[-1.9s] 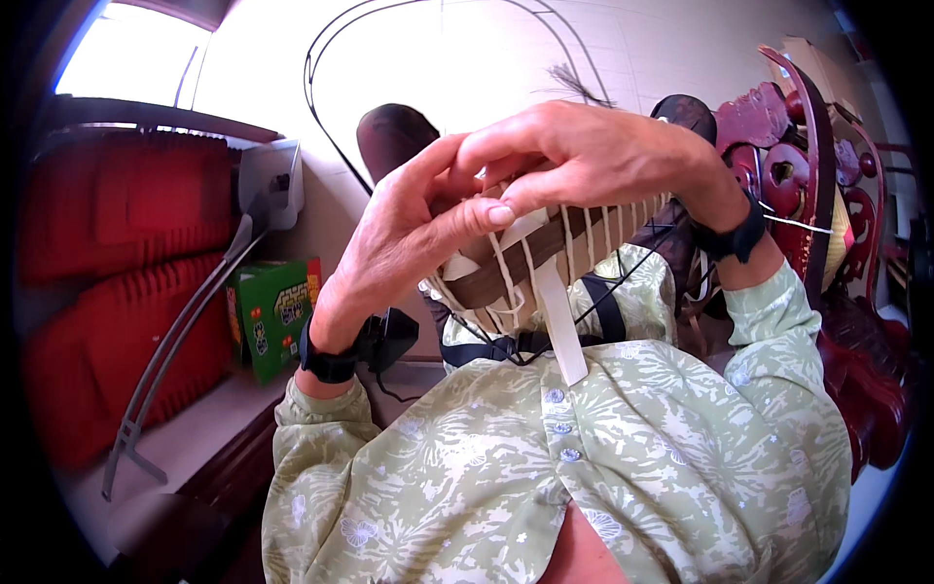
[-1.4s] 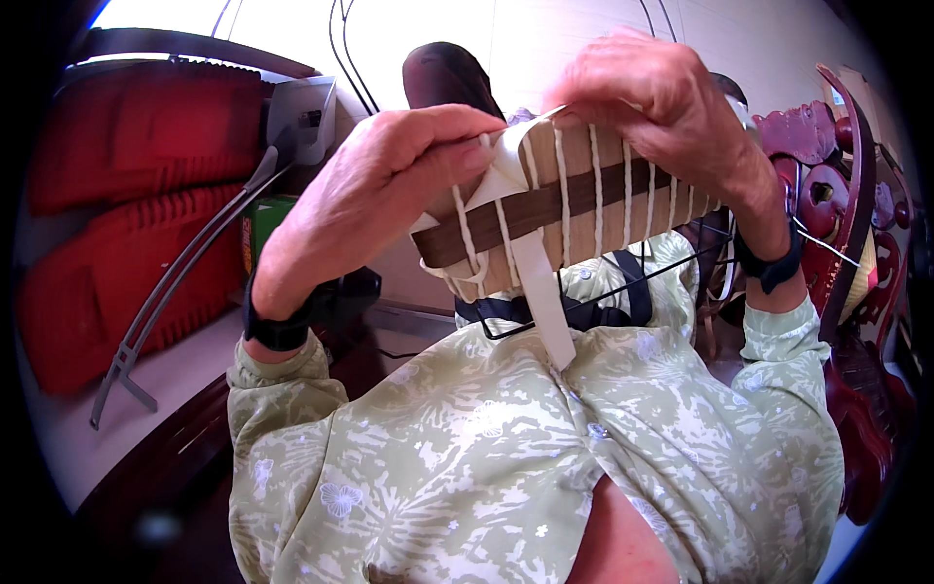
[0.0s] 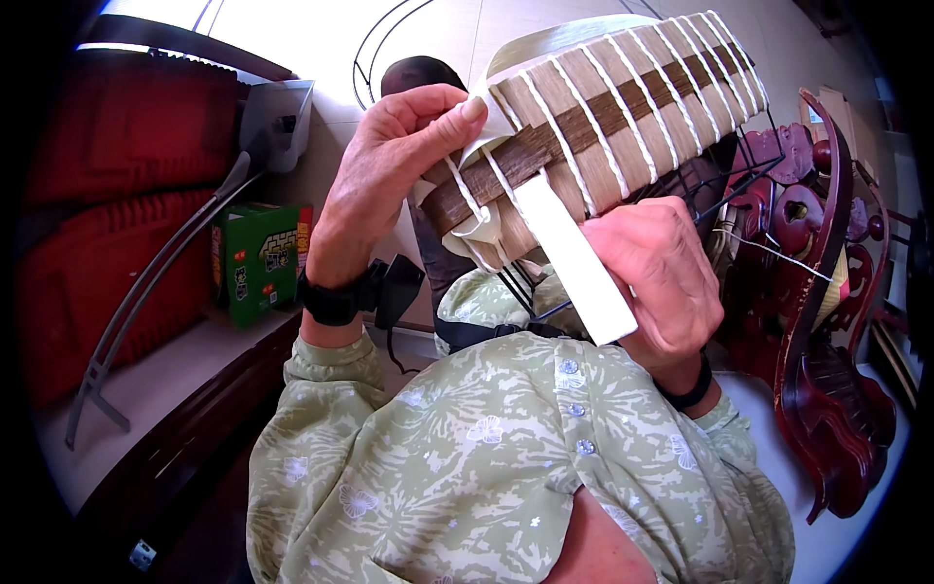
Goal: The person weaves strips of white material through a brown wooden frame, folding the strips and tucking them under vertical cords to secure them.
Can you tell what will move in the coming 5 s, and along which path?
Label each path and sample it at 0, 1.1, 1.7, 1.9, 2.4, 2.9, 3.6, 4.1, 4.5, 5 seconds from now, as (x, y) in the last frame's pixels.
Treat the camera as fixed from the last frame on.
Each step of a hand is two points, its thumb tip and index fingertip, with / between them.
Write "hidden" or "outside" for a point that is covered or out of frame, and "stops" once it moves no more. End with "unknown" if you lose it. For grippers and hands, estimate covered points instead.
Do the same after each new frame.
brown woven basket on a black wire frame: (595, 120) (594, 133) (606, 143) (605, 150) (606, 135) (610, 140) (611, 145) (604, 151) stops
long white weaving strip: (572, 255) (601, 259) (630, 313) (623, 321) (614, 316) (575, 305) (590, 294) (566, 300) (590, 313) (660, 297)
left hand: (477, 101)/(488, 121) (467, 99)/(488, 135) (482, 110)/(497, 137) (480, 119)/(496, 151) (471, 108)/(492, 134) (477, 126)/(494, 145) (474, 132)/(493, 137) (475, 137)/(492, 149) (473, 126)/(491, 144) (476, 135)/(485, 161)
right hand: (579, 259)/(593, 230) (584, 352)/(580, 303) (592, 293)/(597, 283) (563, 299)/(579, 306) (755, 324)/(761, 302) (579, 301)/(601, 301) (814, 293)/(818, 271) (580, 335)/(606, 317) (635, 362)/(642, 355) (872, 380)/(868, 368)

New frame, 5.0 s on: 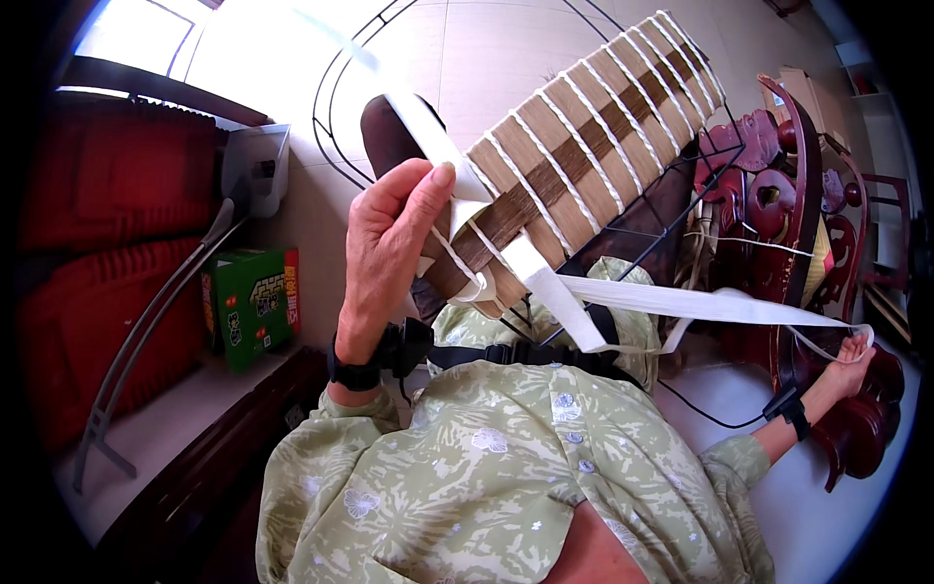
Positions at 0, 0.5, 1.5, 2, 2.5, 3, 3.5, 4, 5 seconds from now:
brown woven basket on a black wire frame: (566, 168) (562, 163) (538, 168) (529, 166) (535, 162) (538, 162) (523, 173) (529, 163) (555, 182)
long white weaving strip: (642, 299) (575, 297) (558, 298) (565, 314) (568, 316) (568, 318) (559, 304) (478, 193) (569, 268)
left hand: (444, 168)/(455, 191) (439, 165)/(445, 193) (431, 182)/(431, 186) (436, 190)/(444, 190) (435, 189)/(431, 182) (439, 191)/(437, 181) (413, 231)/(412, 201) (434, 206)/(440, 182) (487, 240)/(468, 203)
right hand: (871, 340)/(865, 330) (623, 310)/(637, 276) (512, 214)/(482, 196) (498, 233)/(466, 217) (491, 220)/(464, 207) (490, 213)/(465, 203) (487, 191)/(464, 185) (508, 285)/(496, 267) (582, 269)/(604, 267)

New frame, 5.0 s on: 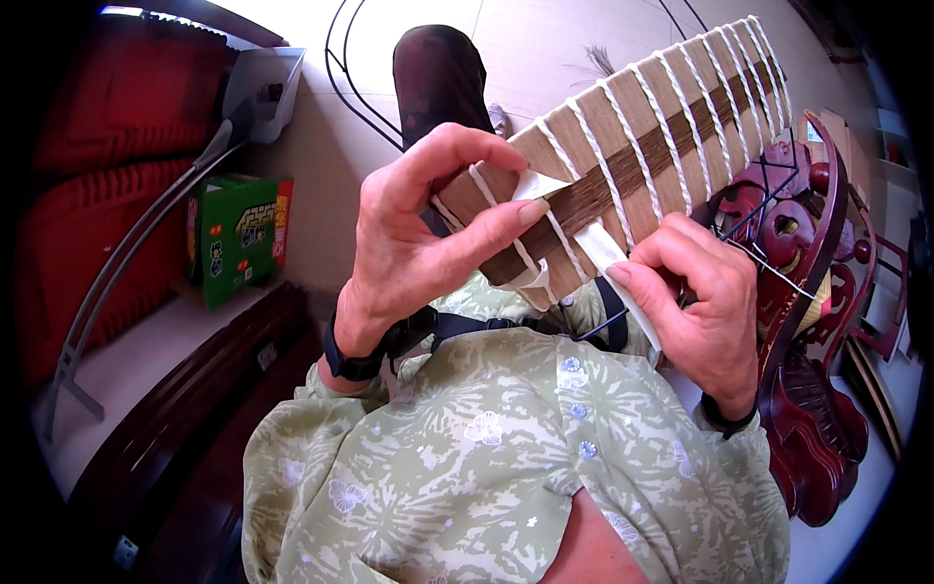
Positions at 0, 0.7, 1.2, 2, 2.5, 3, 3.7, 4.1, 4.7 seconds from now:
brown woven basket on a black wire frame: (620, 168) (621, 168) (620, 174) (631, 157) (633, 151) (650, 189) (660, 171) (680, 168) (676, 176)
long white weaving strip: (613, 266) (615, 256) (619, 260) (598, 260) (586, 297) (686, 398) (775, 102) (711, 93) (667, 111)
left hand: (529, 214)/(515, 167) (528, 213)/(522, 181) (518, 214)/(524, 159) (551, 153)/(532, 143) (577, 108)/(547, 111) (570, 159)/(545, 136) (597, 147)/(595, 127) (613, 190)/(617, 148) (596, 181)/(609, 165)
right hand: (622, 267)/(647, 272) (634, 266)/(659, 271) (637, 271)/(662, 272) (609, 286)/(632, 274) (625, 354)/(629, 328) (826, 473)/(811, 476) (741, 276)/(710, 271) (712, 236)/(688, 224) (691, 143)/(681, 155)

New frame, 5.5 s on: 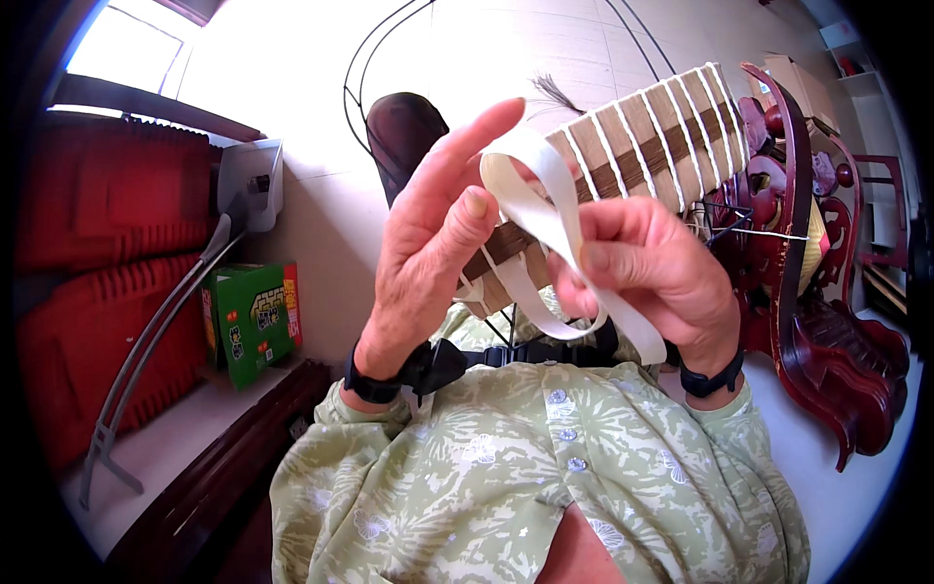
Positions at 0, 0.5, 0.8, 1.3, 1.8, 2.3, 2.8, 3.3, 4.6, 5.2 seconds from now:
brown woven basket on a black wire frame: (601, 175) (601, 175) (601, 175) (601, 175) (588, 198) (590, 204) (592, 202) (594, 204) (588, 207) (587, 208)
long white weaving strip: (547, 219) (526, 286) (554, 262) (562, 282) (559, 284) (546, 292) (543, 294) (543, 296) (543, 284) (531, 276)
left hand: (489, 184)/(513, 113) (502, 279)/(516, 203) (551, 219)/(519, 211) (536, 207)/(531, 206) (509, 226)/(508, 212) (515, 249)/(505, 231) (511, 247)/(503, 226) (506, 249)/(500, 234) (508, 233)/(504, 225) (488, 221)/(483, 208)
right hand: (586, 244)/(557, 261) (569, 293)/(533, 311) (622, 223)/(619, 201) (558, 244)/(564, 251) (570, 288)/(585, 296) (564, 304)/(581, 305) (558, 304)/(576, 305) (559, 307)/(578, 311) (554, 301)/(577, 305) (542, 290)/(564, 296)

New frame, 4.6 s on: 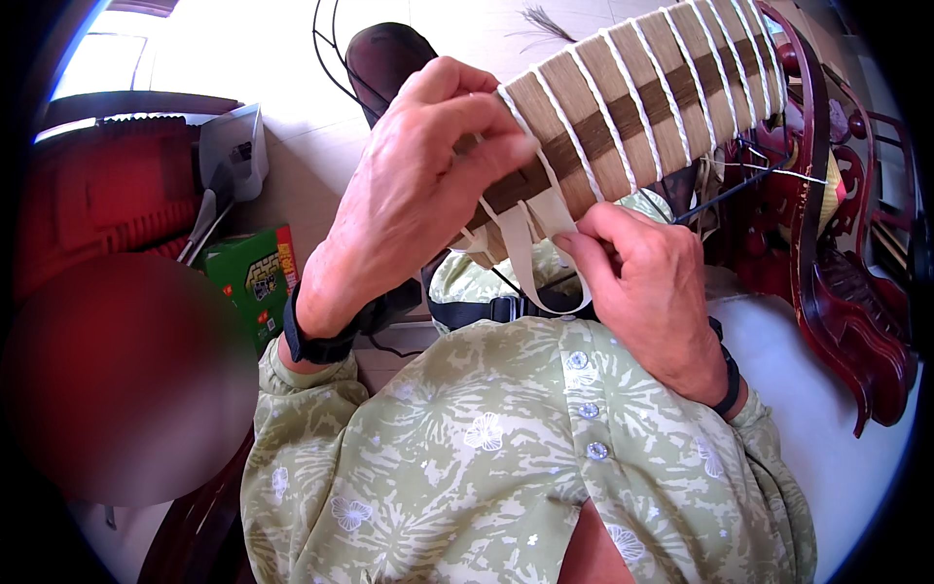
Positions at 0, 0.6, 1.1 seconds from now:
left hand: (508, 159)/(503, 151) (483, 148)/(476, 132) (477, 101)/(462, 100)
right hand: (569, 239)/(596, 243) (554, 226)/(581, 232) (539, 118)/(530, 85)

